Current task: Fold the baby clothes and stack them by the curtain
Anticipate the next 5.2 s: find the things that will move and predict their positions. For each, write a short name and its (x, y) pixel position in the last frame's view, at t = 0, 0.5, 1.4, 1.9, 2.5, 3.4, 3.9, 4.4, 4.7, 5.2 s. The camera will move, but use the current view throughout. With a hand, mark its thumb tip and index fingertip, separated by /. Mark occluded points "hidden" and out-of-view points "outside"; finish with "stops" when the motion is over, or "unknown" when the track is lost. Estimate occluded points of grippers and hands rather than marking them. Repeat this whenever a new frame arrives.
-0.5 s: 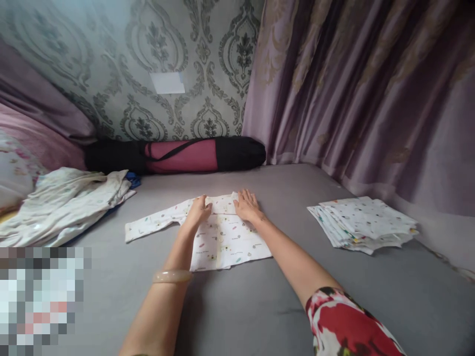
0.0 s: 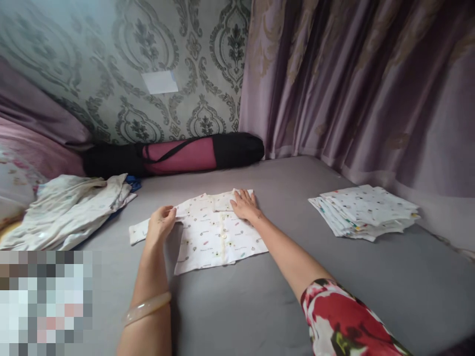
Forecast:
left hand: (176, 209)/(174, 208) (146, 222)/(140, 223) (131, 214)/(134, 219) (131, 196)/(133, 203) (156, 182)/(160, 190) (187, 197)/(188, 191) (196, 211)/(197, 201) (205, 208)/(206, 197) (209, 210)/(203, 202) (208, 209)/(202, 201)
right hand: (232, 201)/(235, 192) (209, 210)/(211, 198) (191, 209)/(188, 208) (183, 220)/(187, 207) (177, 223)/(186, 202) (222, 193)/(217, 201) (232, 199)/(229, 198) (222, 203)/(219, 195) (213, 211)/(211, 201) (220, 205)/(225, 195)

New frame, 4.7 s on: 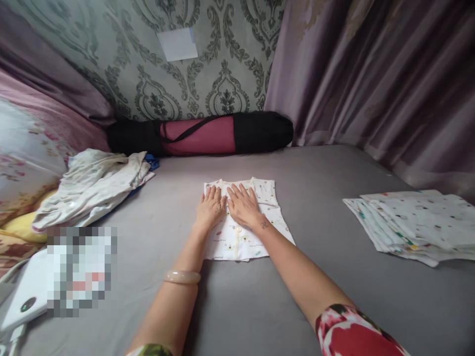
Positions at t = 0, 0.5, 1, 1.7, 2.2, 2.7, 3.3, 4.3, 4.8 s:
left hand: (224, 198)/(219, 189) (224, 197)/(218, 188) (222, 197)/(213, 188) (225, 196)/(218, 188) (232, 190)/(226, 181) (227, 205)/(225, 191) (240, 230)/(236, 212) (212, 243)/(210, 222) (207, 246)/(206, 224)
right hand: (229, 200)/(227, 189) (237, 195)/(242, 183) (253, 188)/(264, 181) (246, 191)/(251, 181) (240, 188)/(248, 178) (250, 198)/(252, 184) (243, 228)/(240, 210) (268, 236)/(268, 215) (279, 243)/(276, 222)

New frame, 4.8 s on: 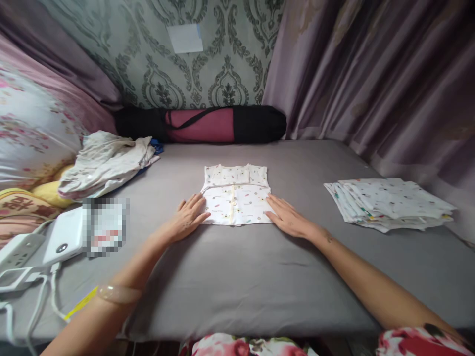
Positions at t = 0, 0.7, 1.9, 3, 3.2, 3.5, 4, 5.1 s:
white patterned baby shirt: (235, 195) (235, 196) (236, 179) stops
left hand: (208, 214)/(207, 199) (200, 221)/(203, 224) (205, 173)/(207, 174) (207, 170)/(206, 169) (206, 171)/(204, 168) (220, 168)/(220, 165) (233, 179)/(232, 171) (231, 178)/(227, 168)
right hand: (267, 213)/(266, 198) (281, 220)/(275, 223) (269, 176)/(266, 172) (267, 170)/(269, 165) (268, 170)/(268, 168) (252, 170)/(249, 161) (235, 179)/(232, 169) (238, 176)/(238, 167)

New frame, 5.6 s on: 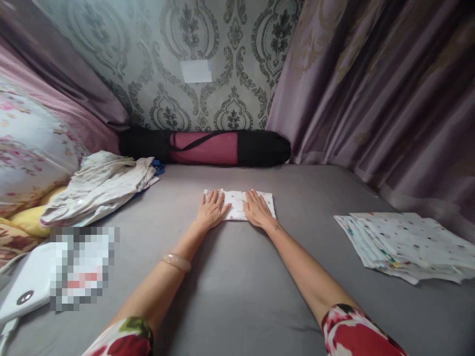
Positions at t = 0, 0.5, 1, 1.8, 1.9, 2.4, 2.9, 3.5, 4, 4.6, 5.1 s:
left hand: (230, 205)/(224, 193) (223, 203)/(216, 193) (219, 202)/(212, 193) (213, 205)/(210, 197) (213, 205)/(210, 197) (211, 205)/(209, 196) (210, 204)/(208, 195) (195, 201)/(197, 192) (197, 199)/(198, 193) (211, 204)/(212, 194) (220, 203)/(223, 200)
right hand: (245, 202)/(246, 193) (247, 202)/(249, 192) (255, 202)/(259, 192) (251, 202)/(255, 192) (251, 202)/(255, 193) (241, 202)/(245, 192) (228, 203)/(232, 191) (216, 204)/(220, 192) (202, 204)/(204, 192) (225, 198)/(227, 188) (235, 199)/(236, 191)

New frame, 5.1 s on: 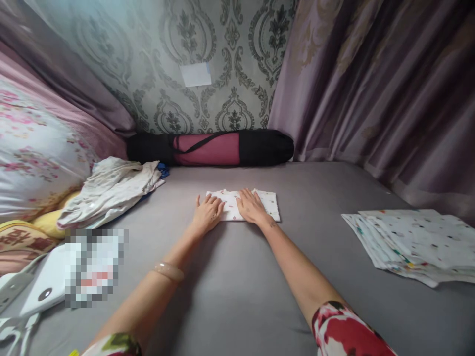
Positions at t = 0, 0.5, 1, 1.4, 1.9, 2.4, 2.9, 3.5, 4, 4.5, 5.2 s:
white patterned baby shirt: (240, 206) (240, 206) (240, 206) (240, 206) (241, 205) (242, 200) (244, 242) (242, 251) stops
left hand: (223, 205)/(226, 202) (237, 202)/(239, 195) (235, 201)/(236, 194) (222, 193)/(221, 192) (219, 197)/(217, 193) (213, 190)/(209, 192) (201, 243)/(212, 237) (211, 258)/(224, 247) (239, 246)/(239, 226) (239, 260)/(234, 229) (235, 250)/(237, 229)
right hand: (237, 200)/(238, 192) (246, 199)/(246, 191) (253, 198)/(254, 191) (267, 195)/(265, 193) (266, 196)/(266, 193) (274, 193)/(270, 190) (288, 242)/(280, 239) (277, 252)/(263, 242) (242, 246)/(239, 225) (235, 241)/(232, 223) (244, 244)/(242, 224)

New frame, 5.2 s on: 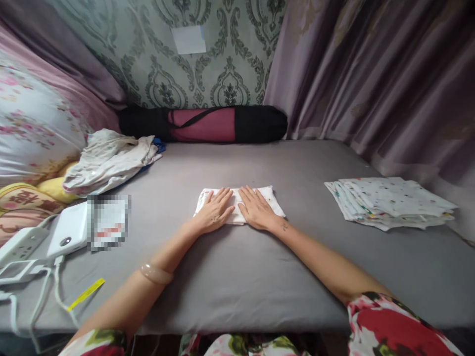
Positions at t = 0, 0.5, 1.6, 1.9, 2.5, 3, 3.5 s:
left hand: (232, 207)/(233, 192) (230, 205)/(229, 192) (210, 201)/(211, 191) (204, 199)/(205, 189) (196, 199)/(199, 188) stops
right hand: (240, 203)/(238, 189) (245, 201)/(245, 188) (260, 199)/(261, 187) (246, 198)/(245, 184) (223, 202)/(222, 189) (209, 204)/(209, 190) (215, 194)/(215, 182)

